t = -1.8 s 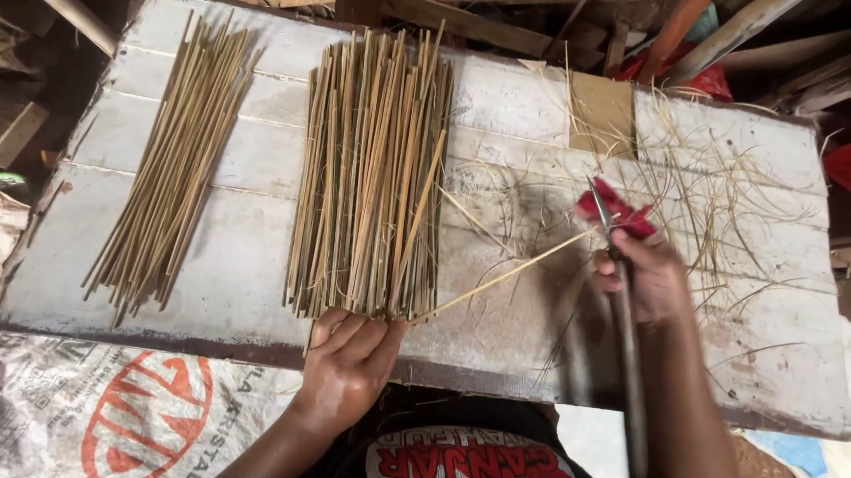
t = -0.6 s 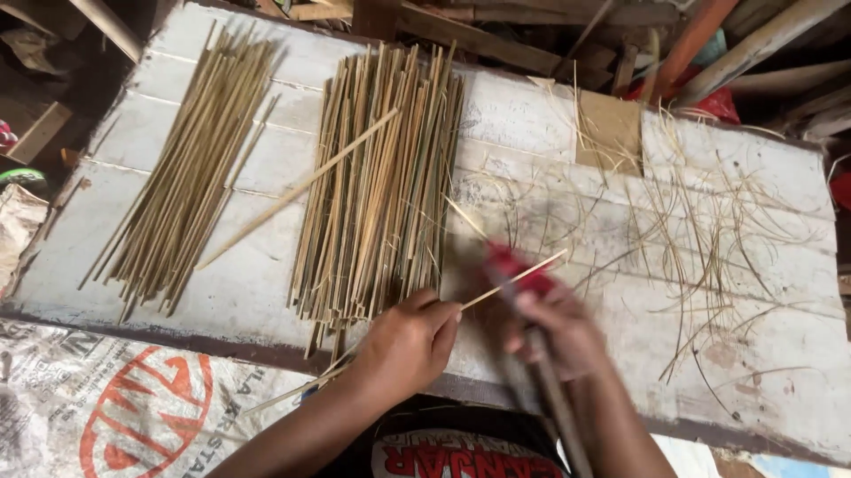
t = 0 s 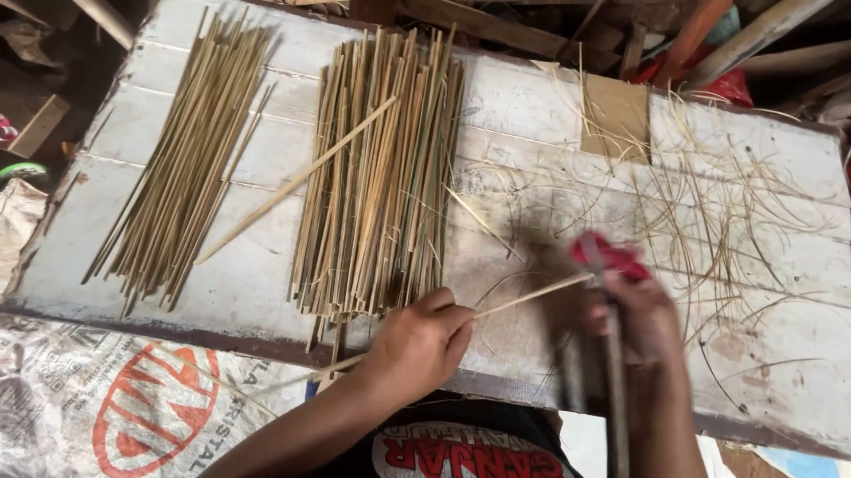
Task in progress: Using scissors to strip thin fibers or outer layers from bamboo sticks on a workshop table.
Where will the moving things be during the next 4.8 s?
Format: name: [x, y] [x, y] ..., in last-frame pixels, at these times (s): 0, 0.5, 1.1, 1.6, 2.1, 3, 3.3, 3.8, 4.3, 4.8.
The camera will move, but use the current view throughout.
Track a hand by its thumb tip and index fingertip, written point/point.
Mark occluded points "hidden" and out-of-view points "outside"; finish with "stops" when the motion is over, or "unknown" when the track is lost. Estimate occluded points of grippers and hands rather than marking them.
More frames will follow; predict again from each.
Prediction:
long-handled knife: [614, 352] [622, 346] [574, 350] [643, 361] [637, 350] [566, 369] [652, 336] [647, 345] [600, 360] [647, 312]
thin pale bamboo stick: [432, 329] [320, 206] [416, 275] [551, 257] [563, 265] [471, 316] [472, 311] [471, 318] [472, 317] [481, 319]
flat orange-tan bamboo stick: [298, 179] [298, 179] [298, 179] [310, 169] [378, 183] stops
left hand: [466, 323]/[469, 320] [300, 132]/[319, 141] [397, 274]/[404, 271] [267, 204]/[266, 205] [326, 221]/[358, 198] [465, 324]/[473, 318] [450, 330]/[458, 319] [447, 331]/[458, 334] [457, 332]/[460, 344] [464, 336]/[472, 337]
right hand: [610, 274]/[599, 240] [626, 283]/[612, 250] [575, 289]/[544, 254] [663, 295]/[641, 266] [646, 288]/[630, 271] [542, 299]/[516, 263] [634, 264]/[636, 221] [630, 268]/[630, 267] [588, 278]/[575, 269] [644, 232]/[637, 215]

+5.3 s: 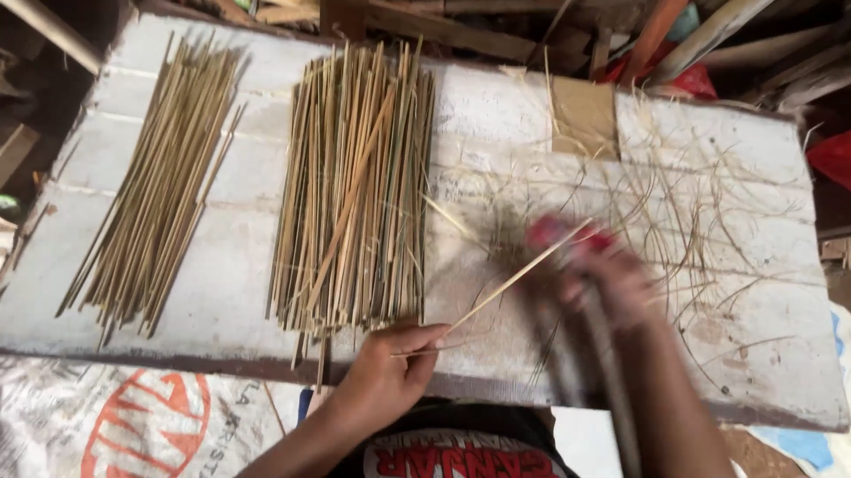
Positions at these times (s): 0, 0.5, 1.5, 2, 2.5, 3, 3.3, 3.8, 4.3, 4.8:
long-handled knife: [600, 339] [608, 323] [537, 376] [554, 361] [589, 348] [620, 320] [537, 359] [577, 345] [573, 345] [525, 371]
thin pale bamboo stick: [455, 325] [449, 340] [445, 326] [443, 331] [444, 334] [464, 317] [446, 318] [434, 331] [431, 323] [420, 336]
left hand: [437, 356]/[454, 331] [433, 362]/[453, 342] [436, 338]/[442, 336] [427, 348]/[433, 349] [430, 344]/[428, 349] [421, 344]/[426, 348] [429, 327]/[431, 335] [409, 333]/[420, 337] [410, 329]/[417, 338] [435, 332]/[436, 333]
right hand: [567, 263]/[560, 254] [577, 251]/[553, 229] [500, 305]/[477, 285] [520, 293]/[504, 268] [560, 267]/[538, 240] [584, 246]/[564, 234] [507, 297]/[493, 274] [547, 275]/[531, 256] [540, 278]/[526, 264] [497, 304]/[487, 292]

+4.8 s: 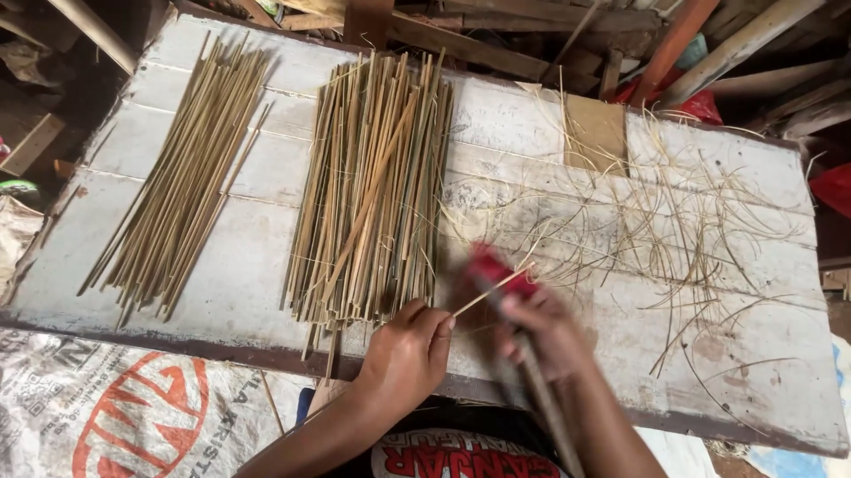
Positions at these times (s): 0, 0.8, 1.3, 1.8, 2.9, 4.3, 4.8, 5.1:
long-handled knife: [532, 369] [532, 378] [506, 387] [624, 331] [401, 235] [695, 331] [609, 254] [615, 143]
thin pale bamboo stick: [432, 329] [431, 343] [454, 315] [462, 321] hidden hidden hidden hidden
bunch of bamboo shavings: [628, 226] [628, 226] [628, 226] [628, 226] [628, 226] [575, 179] [571, 109] outside
left hand: [447, 326]/[447, 327] [449, 335]/[450, 340] [439, 333]/[450, 332] [338, 386]/[350, 388] [245, 258]/[222, 249] [575, 207]/[576, 166] [575, 122]/[571, 134] outside
right hand: [507, 302]/[498, 291] [505, 316]/[487, 293] [470, 333]/[444, 302] [623, 257]/[610, 254] [313, 141]/[309, 134] [702, 262]/[694, 242] [596, 149]/[591, 145] [633, 13]/[629, 11]

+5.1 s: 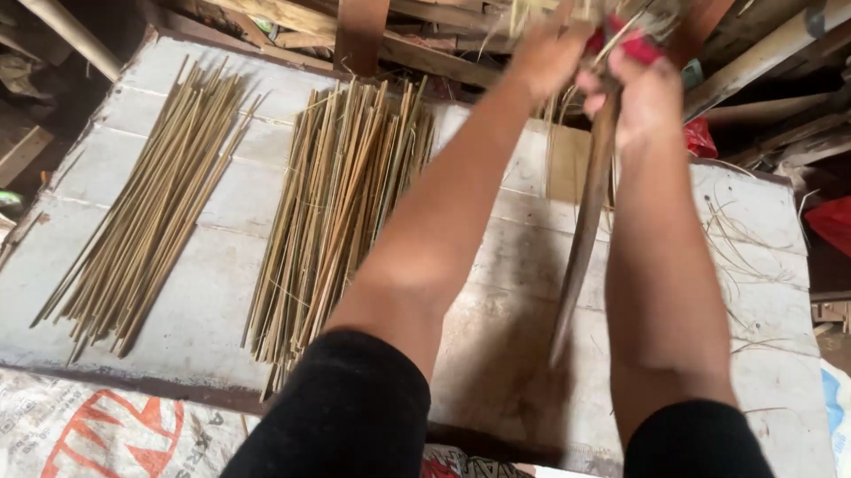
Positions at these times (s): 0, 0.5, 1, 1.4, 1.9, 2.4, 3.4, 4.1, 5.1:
long-handled knife: [594, 186] [633, 258] [600, 388] [568, 416] [555, 412] [582, 425] [603, 404] [572, 422] [571, 408]
flat orange-tan bamboo stick: hidden hidden hidden hidden [419, 385] [451, 381] [433, 397] [452, 414] [454, 395]
left hand: [591, 23]/[580, 21] [350, 266]/[350, 240] [355, 281]/[352, 273] [341, 279]/[338, 277] [382, 401]/[397, 405] [414, 401]/[425, 398] [407, 421]/[420, 410] [529, 338]/[530, 341] [537, 326]/[538, 325]
right hand: [612, 55]/[608, 53] [630, 145]/[624, 140] [584, 303]/[572, 288] [555, 342]/[543, 348] [545, 331]/[516, 297] [555, 333]/[550, 310] [596, 323]/[578, 291] [559, 346]/[545, 334] [564, 341]/[553, 322]

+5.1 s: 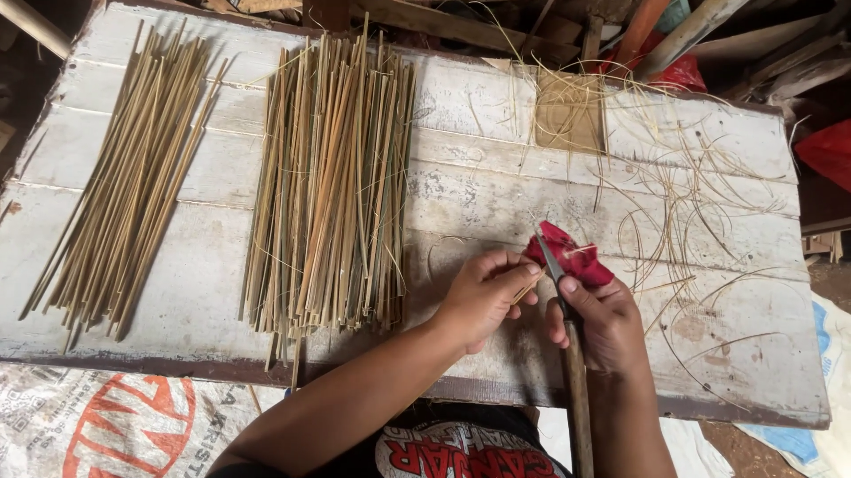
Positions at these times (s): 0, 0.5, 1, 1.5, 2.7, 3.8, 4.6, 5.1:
long-handled knife: [573, 345] [578, 346] [571, 330] [601, 330] [620, 350] [630, 348] [622, 344] [602, 337]
flat orange-tan bamboo stick: [459, 343] [449, 358] [492, 305] [500, 307] [457, 325] [446, 321] [449, 330] [436, 336]
left hand: [536, 270]/[536, 270] [535, 295]/[533, 283] [529, 263]/[532, 257] [511, 298]/[517, 295] [421, 349]/[429, 350] [412, 350]/[419, 342] [409, 354]/[417, 338] [415, 358]/[423, 349]
right hand: [563, 283]/[551, 265] [569, 272]/[556, 249] [563, 261]/[552, 246] [601, 244]/[589, 229] [599, 259]/[580, 231] [604, 258]/[594, 214] [617, 254]/[600, 257] [582, 256]/[590, 227]

